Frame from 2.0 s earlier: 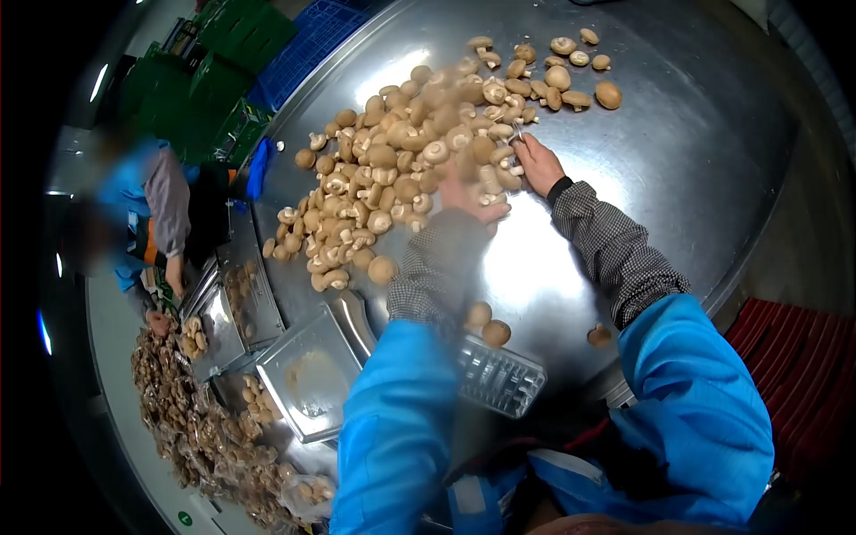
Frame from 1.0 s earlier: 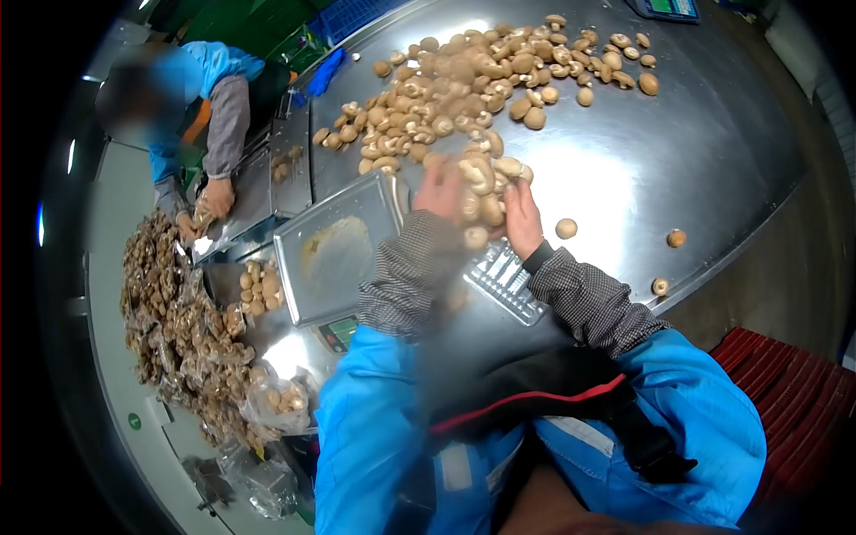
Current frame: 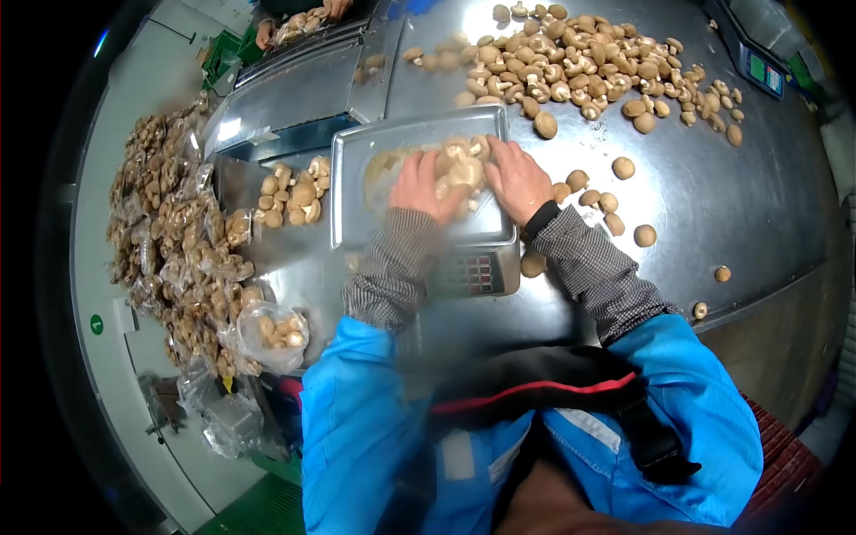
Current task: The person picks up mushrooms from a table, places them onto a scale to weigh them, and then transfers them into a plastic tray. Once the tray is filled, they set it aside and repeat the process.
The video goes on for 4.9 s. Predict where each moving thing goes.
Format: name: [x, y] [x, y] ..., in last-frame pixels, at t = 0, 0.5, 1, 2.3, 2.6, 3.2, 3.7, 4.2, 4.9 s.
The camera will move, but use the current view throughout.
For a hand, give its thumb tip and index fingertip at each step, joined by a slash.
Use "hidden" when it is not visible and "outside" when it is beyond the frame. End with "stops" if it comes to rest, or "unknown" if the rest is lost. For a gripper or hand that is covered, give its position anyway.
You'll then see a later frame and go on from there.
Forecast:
clear plastic tray of mushrooms: [461, 170] [450, 184] [450, 184] [424, 180] [366, 119] [299, 74] stops
clear plastic tray of mushrooms: hidden hidden hidden hidden hidden hidden [648, 245] [690, 144] [635, 110]
left hand: [460, 188]/[434, 152] [355, 224]/[357, 211] [403, 251]/[396, 241] [390, 219]/[381, 198] [347, 166]/[335, 153] [429, 162]/[447, 173] [615, 226]/[612, 222] [608, 116]/[558, 75] [638, 133]/[608, 82]
right hand: [486, 168]/[492, 140] [530, 268]/[535, 252] [539, 276]/[540, 254] [569, 277]/[579, 278] [566, 279]/[574, 279] [587, 277]/[597, 274] [654, 240]/[682, 217] [705, 147]/[707, 147] [656, 108]/[648, 103]

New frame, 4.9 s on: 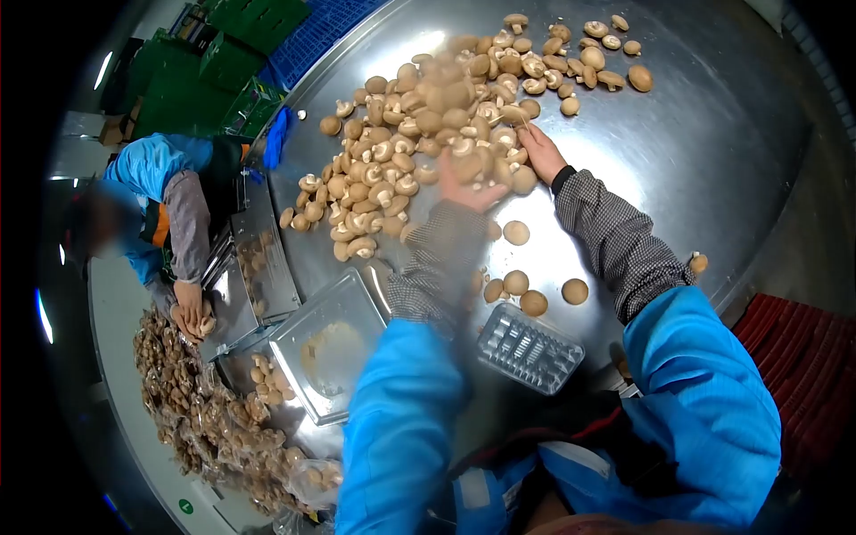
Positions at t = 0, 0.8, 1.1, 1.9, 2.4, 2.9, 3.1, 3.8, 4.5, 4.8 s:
clear plastic tray of mushrooms: [495, 154] [496, 246] [422, 299] [353, 341] [354, 338] [355, 336] [350, 338] [354, 330] [347, 337] [346, 339]
brown mushroom: hidden hidden [515, 317] [469, 287] hidden hidden hidden hidden hidden hidden
brown mushroom: hidden hidden [483, 223] [483, 223] [483, 223] [475, 240] [428, 260] [364, 345] stops
brown mushroom: hidden hidden [423, 265] [423, 265] [423, 265] [423, 265] [423, 265] [436, 234] [329, 320] [329, 320]
brown mushroom: hidden hidden hidden hidden hidden hidden hidden hidden [392, 224] [425, 229]
left hand: [506, 187]/[448, 145] [477, 273]/[450, 237] [380, 303]/[384, 288] [341, 377]/[310, 350] [334, 373]/[302, 349] [360, 377]/[322, 353] [352, 381]/[310, 354] [356, 370]/[313, 346] [342, 384]/[295, 361] [309, 404]/[300, 392]
right hand: [519, 130]/[511, 127] [540, 235]/[523, 226] [447, 330]/[437, 318] [467, 287]/[461, 270] [362, 410]/[354, 407] [447, 285]/[443, 265] [397, 314]/[393, 288] [434, 248]/[431, 224] [371, 259]/[381, 234] [404, 260]/[406, 229]

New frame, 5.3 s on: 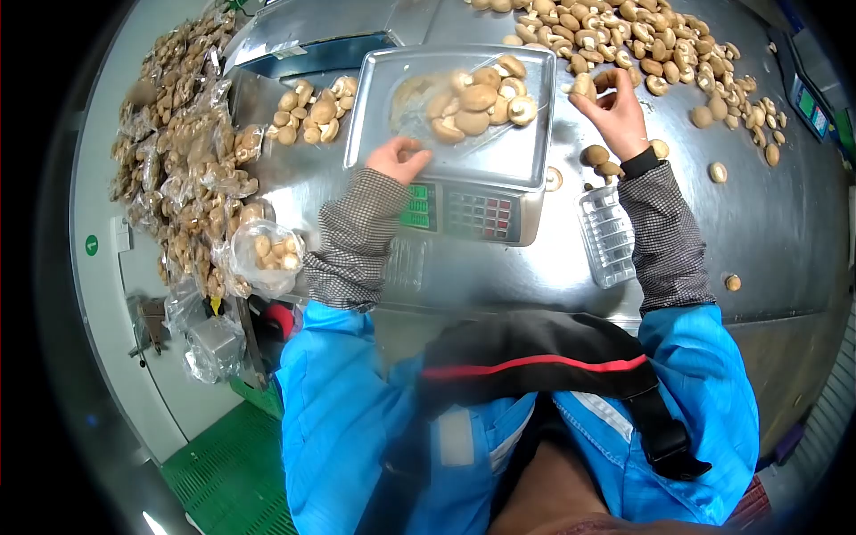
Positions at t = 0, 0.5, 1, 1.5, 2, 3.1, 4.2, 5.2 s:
clear plastic tray of mushrooms: [479, 102] [475, 102] [439, 70] [362, 7] outside stops
clear plastic tray of mushrooms: hidden hidden hidden hidden hidden hidden [683, 236] [705, 103]
brown mushroom: [583, 90] [594, 113] [572, 154] [572, 154] [572, 154] [572, 154] [572, 154] hidden
left hand: [427, 155]/[414, 151] [436, 143]/[421, 138] [401, 109]/[393, 100] [337, 44]/[339, 48] [483, 80]/[480, 75] [586, 170]/[582, 156] [642, 206]/[640, 206] [687, 120]/[692, 64]
right hand: [571, 98]/[596, 86] [593, 121]/[611, 106] [587, 244]/[597, 241] [591, 243]/[597, 244] [600, 246]/[601, 249] [591, 245]/[597, 247] [686, 242]/[712, 234] [721, 106]/[718, 99]

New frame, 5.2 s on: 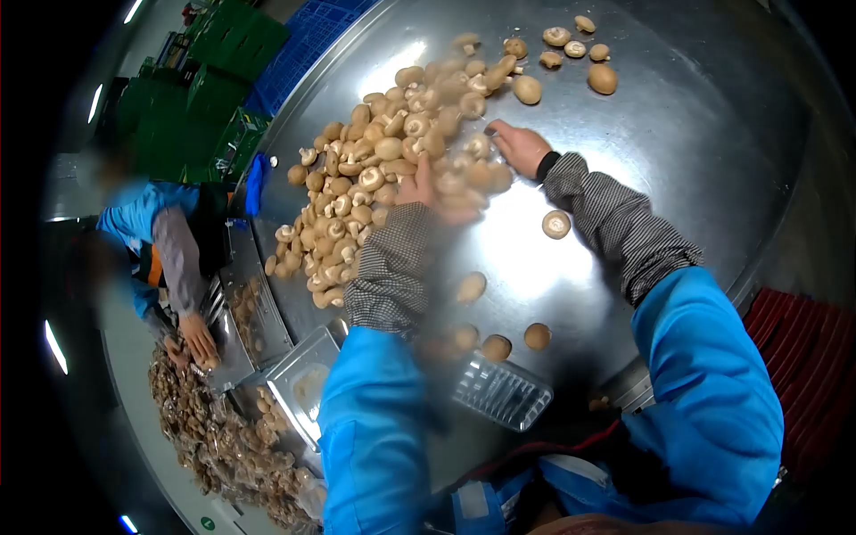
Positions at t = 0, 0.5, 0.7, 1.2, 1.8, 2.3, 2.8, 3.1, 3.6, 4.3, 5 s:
clear plastic tray of mushrooms: [475, 167] [479, 220] [483, 257] [420, 371] [336, 397] [333, 404] [319, 411] [323, 404] [323, 410] stops
brown mushroom: hidden hidden hidden hidden [421, 361] [341, 384] [341, 384] [341, 384] [341, 384] [341, 384] hidden
brown mushroom: hidden hidden hidden hidden [366, 364] [368, 361] [363, 336] [315, 376] [322, 371] stops
brown mushroom: hidden hidden hidden hidden [408, 368] [408, 368] [408, 368] [403, 364] [395, 359] [320, 401] [320, 401]
left hand: [470, 221]/[421, 153] [492, 247]/[437, 200] [459, 273]/[417, 237] [401, 378]/[385, 344] [325, 403]/[307, 373] [347, 423]/[310, 400] [319, 428]/[279, 410] [342, 422]/[293, 410] [306, 430]/[282, 414] [295, 439]/[288, 422] [336, 435]/[329, 425]
right hand: [496, 139]/[491, 130] [505, 194]/[492, 196] [514, 230]/[498, 230] [439, 373]/[436, 344] [405, 382]/[408, 357] [361, 352]/[364, 338] [362, 349]/[363, 328] [321, 388]/[322, 374] [386, 370]/[388, 350] [371, 360]/[367, 345] [331, 424]/[323, 400]

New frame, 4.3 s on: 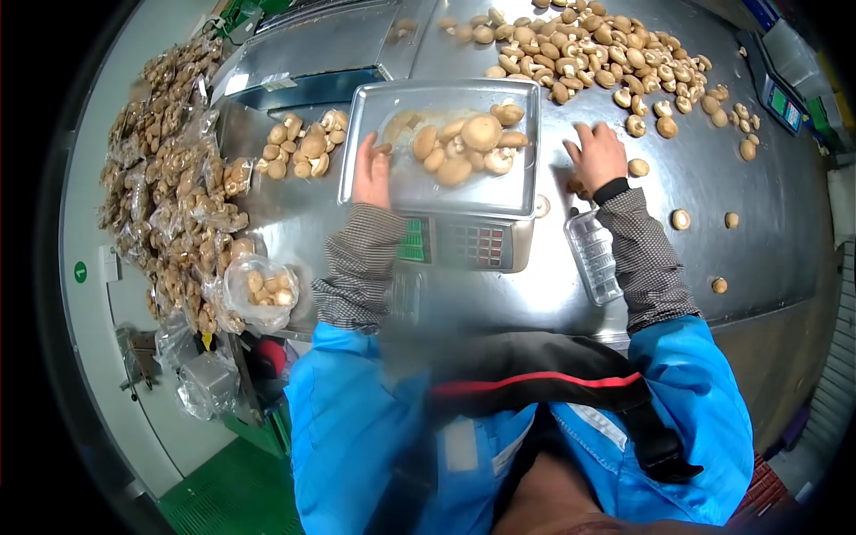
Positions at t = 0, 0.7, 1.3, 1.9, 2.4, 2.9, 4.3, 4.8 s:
clear plastic tray of mushrooms: [468, 144] [468, 144] [463, 150] [382, 51] [357, 37] stops
stack of empty clear plastic trays: [597, 257] [597, 257] [597, 257] [600, 253] [603, 253] [602, 253] [601, 251] [608, 273]
left hand: [380, 152]/[374, 135] [429, 187]/[409, 178] [411, 181]/[402, 161] [359, 94]/[344, 89] [345, 83]/[340, 86] [547, 188]/[541, 169] [588, 257]/[574, 246] [632, 231]/[624, 226]
right hand: [571, 142]/[579, 129] [533, 148]/[541, 123] [551, 186]/[554, 173] [580, 265]/[585, 265] [579, 262]/[583, 264] [586, 263]/[589, 263] [590, 263]/[596, 261] [658, 251]/[687, 231]

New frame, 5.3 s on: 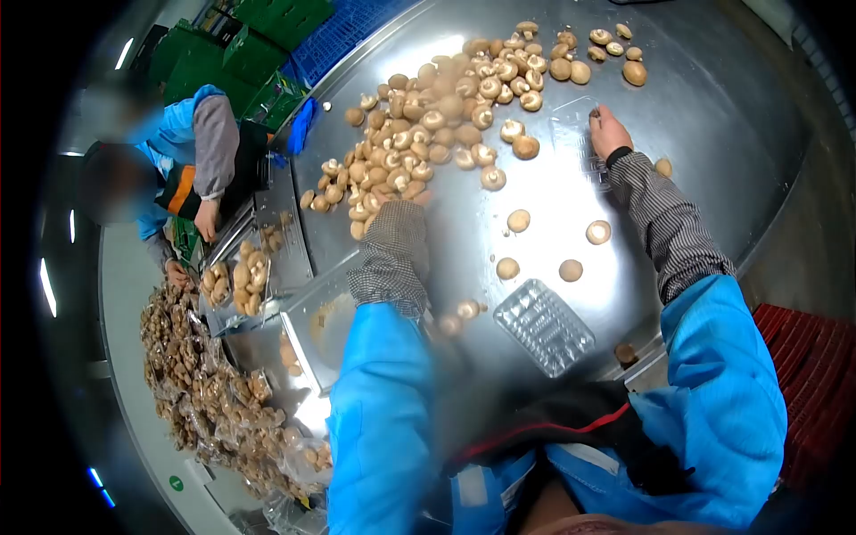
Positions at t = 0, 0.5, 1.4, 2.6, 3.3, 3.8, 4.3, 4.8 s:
clear plastic tray of mushrooms: [578, 147] [473, 147] [493, 244] [342, 346] [339, 349] [357, 350] [348, 358] [340, 357]
brown mushroom: hidden hidden hidden [330, 300] [322, 297] [332, 331] [325, 338] [325, 338]
brown mushroom: hidden hidden [557, 231] [557, 231] [557, 231] [557, 231] [520, 225] [355, 346]
left hand: [428, 201]/[371, 186] [494, 184]/[456, 154] [459, 243]/[441, 226] [332, 362]/[321, 348] [359, 369]/[334, 364] [346, 360]/[329, 357] [328, 375]/[332, 373] [360, 382]/[346, 374]
right hand: [592, 116]/[595, 113] [493, 125]/[493, 120] [533, 208]/[519, 206] [371, 308]/[372, 284] [329, 293]/[336, 265] [345, 310]/[351, 292] [507, 241]/[511, 219] [361, 360]/[348, 342]

